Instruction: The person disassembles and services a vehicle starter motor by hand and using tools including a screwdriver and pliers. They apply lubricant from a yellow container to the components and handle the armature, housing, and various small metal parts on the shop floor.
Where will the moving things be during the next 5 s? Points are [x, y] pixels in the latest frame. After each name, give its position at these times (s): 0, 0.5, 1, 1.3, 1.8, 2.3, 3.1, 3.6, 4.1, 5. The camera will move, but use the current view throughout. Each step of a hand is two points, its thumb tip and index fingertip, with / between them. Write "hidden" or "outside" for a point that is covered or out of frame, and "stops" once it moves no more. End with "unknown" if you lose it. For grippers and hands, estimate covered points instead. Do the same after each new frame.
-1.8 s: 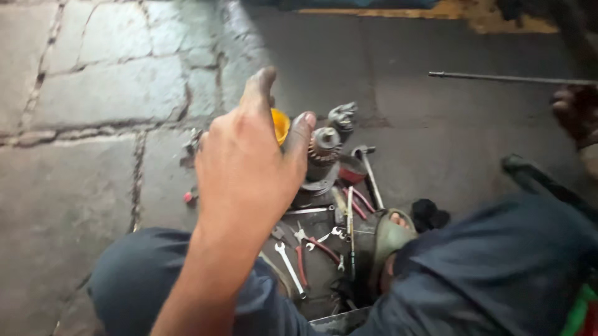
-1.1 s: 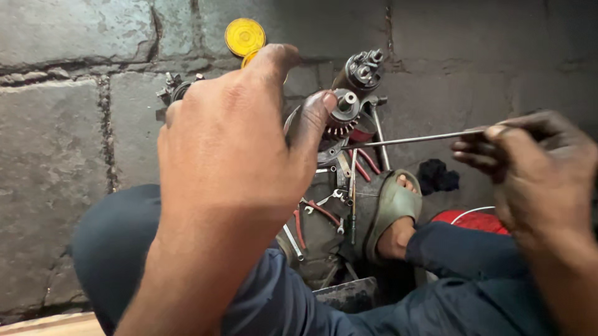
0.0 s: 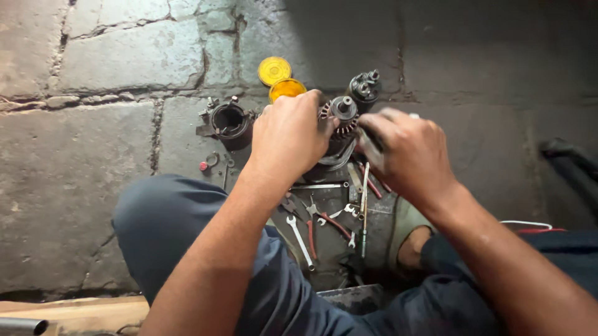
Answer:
long metal screwdriver: [359, 147] [355, 147] [350, 147] [352, 147] [360, 134] [354, 137] hidden hidden hidden hidden
starter motor armature: [340, 119] [338, 119] [338, 120] [339, 121] [343, 118] [343, 114] [339, 101] [340, 110] stops
left hand: [335, 119]/[316, 109] [335, 121]/[327, 114] [344, 124]/[326, 113] [340, 123]/[326, 110] [336, 120]/[324, 109] [337, 121]/[327, 116] [345, 131]/[342, 125] [354, 127]/[352, 120] [353, 131]/[350, 123] [343, 139]/[341, 133]
right hand: [357, 137]/[359, 121] [353, 124]/[364, 109] [360, 137]/[368, 118] [365, 133]/[372, 118] [373, 110]/[384, 108] [363, 101]/[382, 110] [351, 101]/[378, 121] [362, 126]/[375, 115] [369, 128]/[375, 120] [359, 120]/[371, 116]

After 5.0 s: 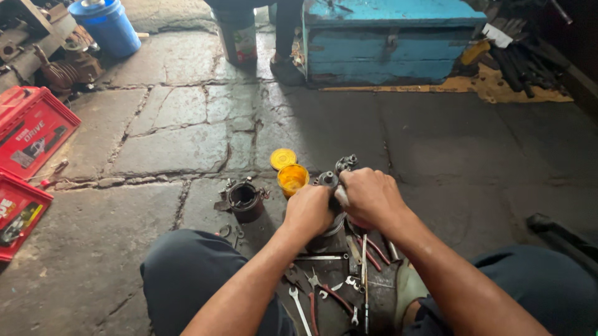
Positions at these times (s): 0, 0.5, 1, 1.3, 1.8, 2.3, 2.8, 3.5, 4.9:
left hand: [329, 205]/[328, 201] [325, 195]/[326, 191] [322, 191]/[315, 187] [323, 183]/[312, 180] [316, 178]/[308, 170] [315, 189]/[306, 173] [317, 198]/[310, 183] [316, 195]/[314, 183] [322, 193]/[315, 184]
right hand: [337, 188]/[347, 186] [333, 185]/[345, 183] [334, 185]/[346, 183] [331, 185]/[345, 185] [330, 188]/[344, 181] [338, 188]/[339, 181] [338, 188]/[347, 189] [346, 208]/[351, 192] [340, 196]/[354, 194]

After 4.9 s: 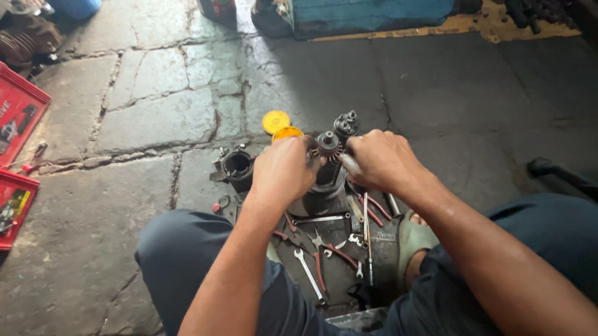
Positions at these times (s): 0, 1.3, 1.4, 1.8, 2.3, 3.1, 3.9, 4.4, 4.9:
left hand: [321, 159]/[312, 148] [286, 152]/[273, 132] [237, 140]/[218, 125] [212, 214]/[186, 213] [202, 203]/[178, 213] [245, 189]/[230, 190] [291, 219]/[290, 217] stops
right hand: [341, 159]/[356, 156] [342, 151]/[353, 157] [344, 155]/[353, 159] [344, 156]/[344, 151] [353, 150]/[352, 149] [339, 155]/[349, 150] [337, 156]/[353, 160] [332, 153]/[355, 162] [335, 158]/[339, 149]

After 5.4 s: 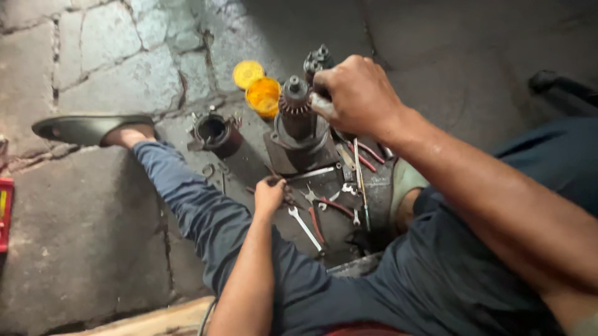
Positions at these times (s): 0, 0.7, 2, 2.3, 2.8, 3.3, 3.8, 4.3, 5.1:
red-handled combination pliers: [364, 155] [364, 155] [364, 155] [355, 143] [351, 149] [375, 24] [338, 82] [341, 85] [344, 89]
left hand: [284, 182]/[284, 181] [284, 182]/[283, 181] [298, 109]/[297, 60] [300, 114]/[302, 64] [297, 113]/[297, 66] [317, 113]/[309, 76] [323, 114]/[314, 88] [324, 113]/[306, 96] [321, 118]/[310, 90]
right hand: [310, 100]/[319, 91] [307, 100]/[318, 96] [378, 151]/[383, 146] [365, 169]/[364, 162] [359, 166]/[361, 159] [445, 66]/[412, 38] [396, 93]/[377, 84] [382, 99]/[382, 92] [386, 96]/[376, 91]

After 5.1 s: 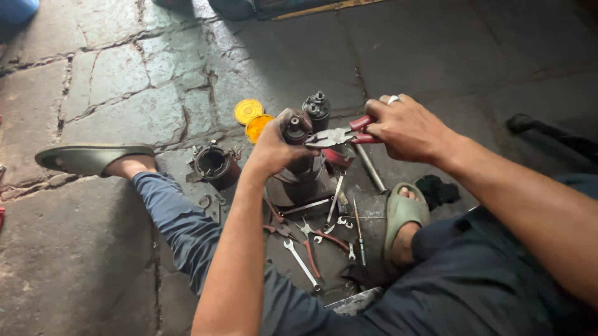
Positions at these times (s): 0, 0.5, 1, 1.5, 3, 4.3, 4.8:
red-handled combination pliers: [344, 135] [341, 160] [345, 134] [341, 155] [351, 147] [350, 143] [348, 142]
left hand: [318, 155]/[307, 129] [313, 153]/[303, 127] [320, 154]/[306, 129] [317, 152]/[302, 128] [315, 143]/[309, 134] stops
right hand: [379, 137]/[370, 131] [372, 191]/[373, 180] [382, 133]/[376, 130] [378, 194]/[376, 179] [374, 167]/[391, 165] [392, 174]/[383, 155] [384, 168]/[383, 156]

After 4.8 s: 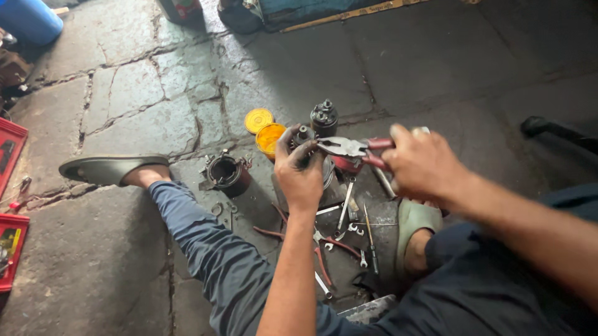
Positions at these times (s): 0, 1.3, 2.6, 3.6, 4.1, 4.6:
right hand: [392, 175]/[392, 164] [386, 165]/[395, 155] [399, 179]/[405, 165] [389, 151]/[397, 147] [379, 185]/[392, 172] [387, 192]/[396, 179]

